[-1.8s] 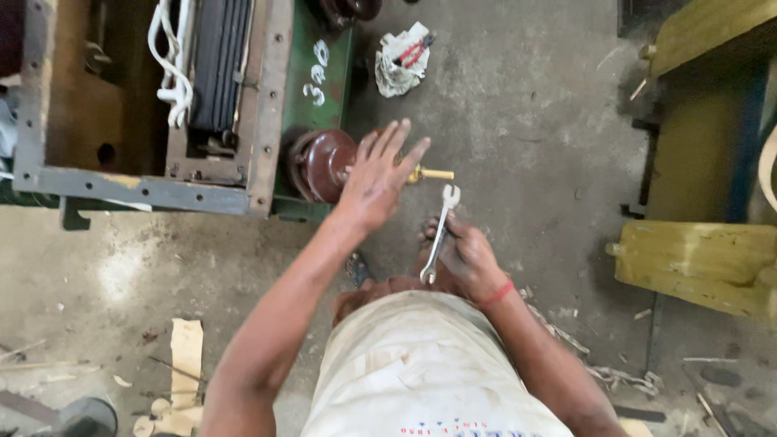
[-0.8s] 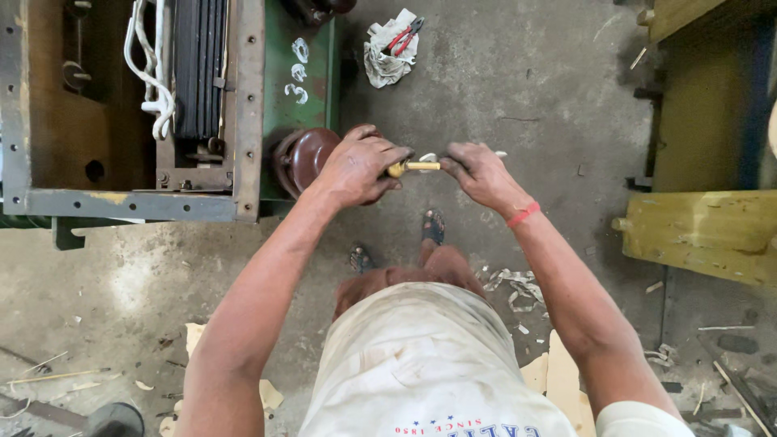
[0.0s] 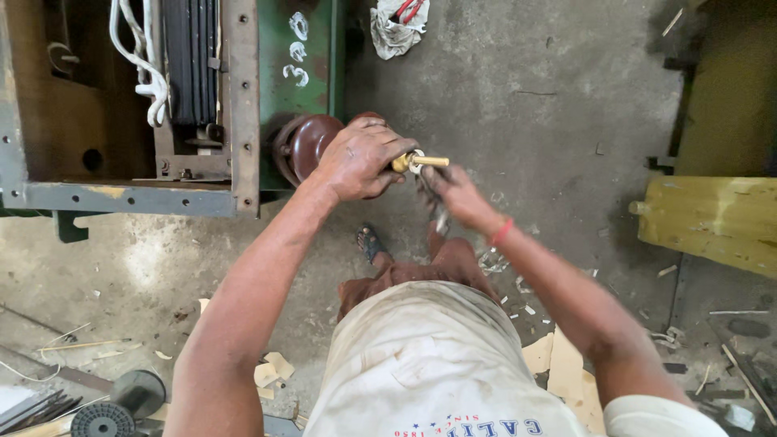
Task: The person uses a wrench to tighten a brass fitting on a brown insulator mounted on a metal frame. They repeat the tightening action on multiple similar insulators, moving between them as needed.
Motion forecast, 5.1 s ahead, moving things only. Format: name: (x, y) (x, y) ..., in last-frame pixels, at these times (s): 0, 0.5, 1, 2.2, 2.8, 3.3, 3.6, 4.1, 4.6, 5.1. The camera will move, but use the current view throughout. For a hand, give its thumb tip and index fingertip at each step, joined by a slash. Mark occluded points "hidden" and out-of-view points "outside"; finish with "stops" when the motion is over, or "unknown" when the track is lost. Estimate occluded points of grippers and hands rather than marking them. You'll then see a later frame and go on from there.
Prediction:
silver open-ended wrench: (430, 194) (451, 178) (432, 199) (434, 226) (424, 204) (458, 148) (445, 176) (457, 159) (393, 208) (452, 121)
right hand: (422, 164)/(413, 171) (443, 164)/(443, 172) (423, 167)/(416, 175) (428, 188)/(420, 199) (420, 167)/(410, 175) (438, 160)/(439, 158) (424, 161)/(421, 168) (441, 166)/(442, 165) (416, 185)/(401, 196) (433, 156)/(442, 146)

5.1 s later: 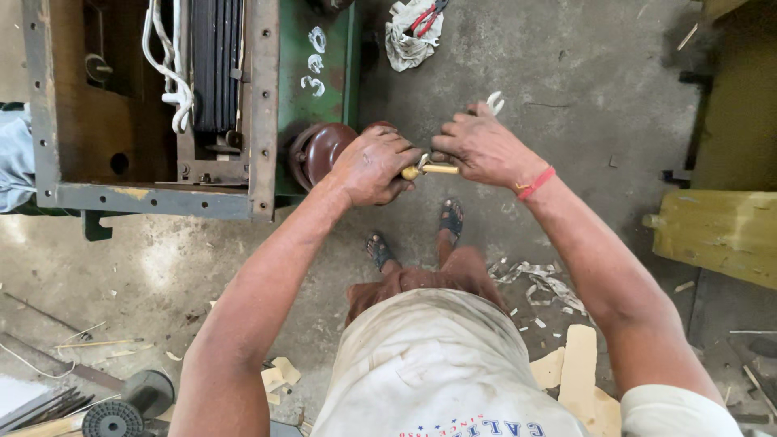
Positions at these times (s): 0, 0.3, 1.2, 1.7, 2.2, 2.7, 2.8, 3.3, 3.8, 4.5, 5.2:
silver open-ended wrench: (461, 131) (405, 215) (421, 242) (454, 129) (457, 216) (435, 198) (409, 217) (456, 128) (403, 216) (444, 125) (472, 151)
right hand: (443, 164)/(451, 155) (426, 190)/(411, 202) (429, 202)/(419, 213) (436, 164)/(447, 152) (452, 190)/(445, 202) (421, 175)/(418, 183) (419, 197)/(410, 207) (436, 161)/(445, 149) (422, 196)/(410, 211) (436, 162)/(445, 147) (450, 166)/(460, 162)

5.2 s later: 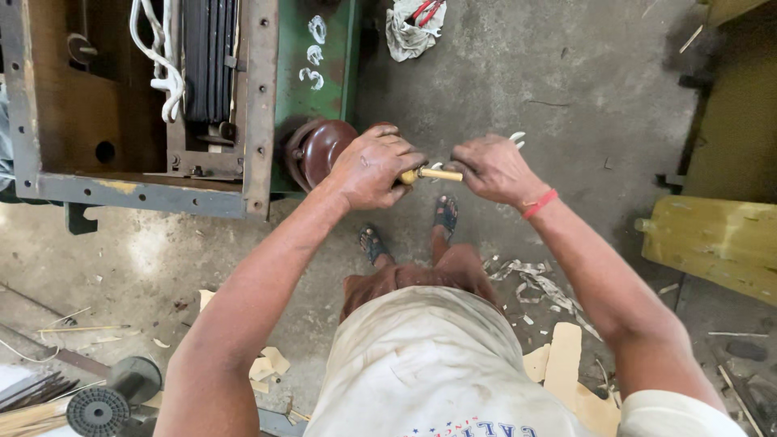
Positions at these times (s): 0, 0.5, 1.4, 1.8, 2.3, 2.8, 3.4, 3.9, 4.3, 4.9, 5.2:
silver open-ended wrench: (477, 154) (445, 120) (415, 208) (582, 111) outside outside outside outside outside outside outside
left hand: (401, 191)/(419, 163) (402, 191)/(415, 166) (414, 183)/(425, 167) (448, 56)/(454, 6) outside outside outside outside outside outside outside
right hand: (454, 168)/(464, 164) (439, 162)/(445, 148) (417, 182)/(410, 194) (581, 89)/(559, 106) outside outside outside outside outside outside (489, 8)/outside

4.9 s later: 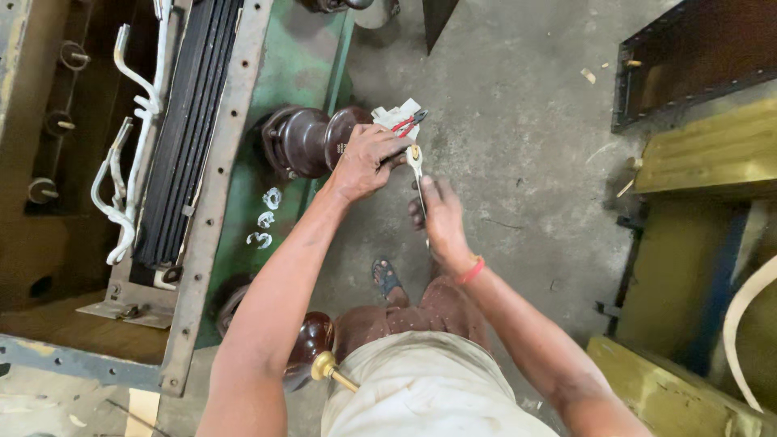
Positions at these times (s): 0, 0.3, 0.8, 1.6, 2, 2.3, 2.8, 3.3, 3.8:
silver open-ended wrench: (421, 197) (426, 196) (423, 190) (458, 119) (489, 118) (430, 134) (430, 137) (427, 148) (426, 206)
brass terminal nut: (415, 153) (417, 150) (419, 146) (419, 147) (419, 147) (406, 143) (408, 144) (400, 143) (417, 144)
right hand: (425, 183)/(419, 186) (420, 210)/(431, 195) (414, 199)/(424, 195) (442, 96)/(461, 97) (456, 111)/(459, 116) (407, 144)/(426, 149) (412, 146)/(418, 154) (409, 148)/(424, 146) (431, 183)/(418, 197)

